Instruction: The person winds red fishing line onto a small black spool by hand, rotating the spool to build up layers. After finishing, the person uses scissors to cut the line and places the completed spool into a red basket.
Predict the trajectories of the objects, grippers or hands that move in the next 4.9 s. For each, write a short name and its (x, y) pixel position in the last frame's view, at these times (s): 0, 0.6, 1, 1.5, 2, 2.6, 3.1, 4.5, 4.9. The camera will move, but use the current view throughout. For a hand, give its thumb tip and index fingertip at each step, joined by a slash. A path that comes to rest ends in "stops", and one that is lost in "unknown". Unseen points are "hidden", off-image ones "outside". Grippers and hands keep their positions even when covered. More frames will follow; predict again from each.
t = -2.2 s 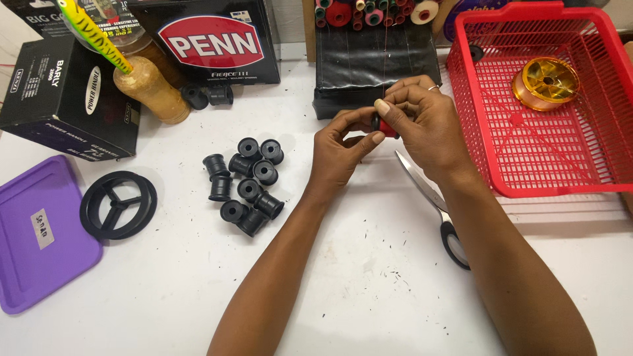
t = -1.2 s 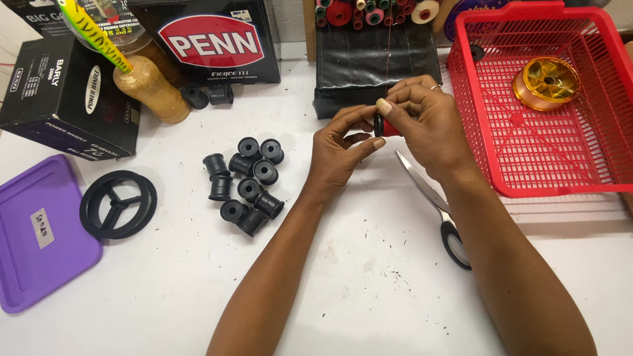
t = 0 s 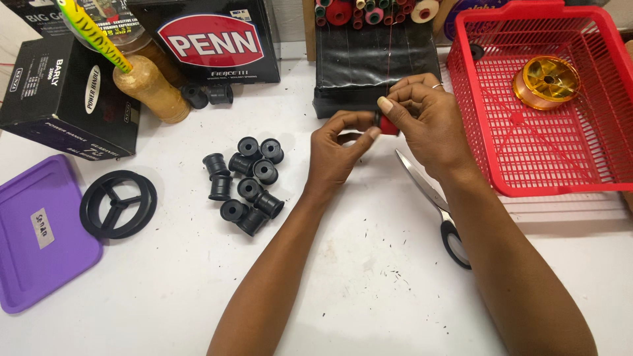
left hand: (382, 129)/(372, 115) (380, 131)/(372, 123) (386, 139)/(376, 132) (384, 137)/(375, 120) (384, 132)/(374, 123) (386, 137)/(377, 128) (391, 139)/(379, 120) (392, 143)/(380, 108) (384, 135)/(377, 110)

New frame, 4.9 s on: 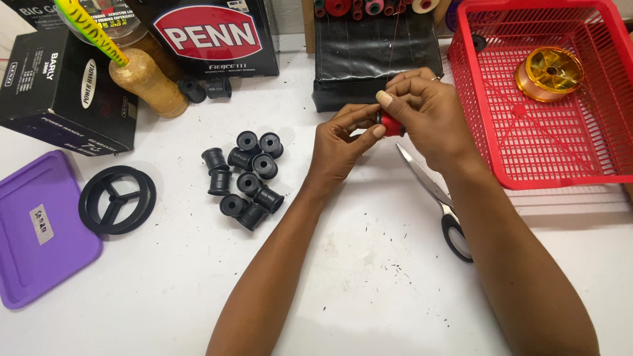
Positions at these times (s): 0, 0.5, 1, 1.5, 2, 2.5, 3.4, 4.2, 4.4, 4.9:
left hand: (384, 128)/(377, 102) (388, 134)/(381, 105) (382, 139)/(373, 94) (384, 140)/(372, 93) (388, 142)/(373, 90) (388, 141)/(377, 99) (391, 132)/(382, 106) (389, 131)/(381, 104) (391, 136)/(381, 104) (386, 130)/(379, 107)
right hand: (382, 93)/(385, 99) (383, 94)/(387, 98) (401, 71)/(389, 85) (376, 97)/(380, 99) (382, 94)/(384, 97) (387, 85)/(387, 91) (386, 91)/(386, 99) stops

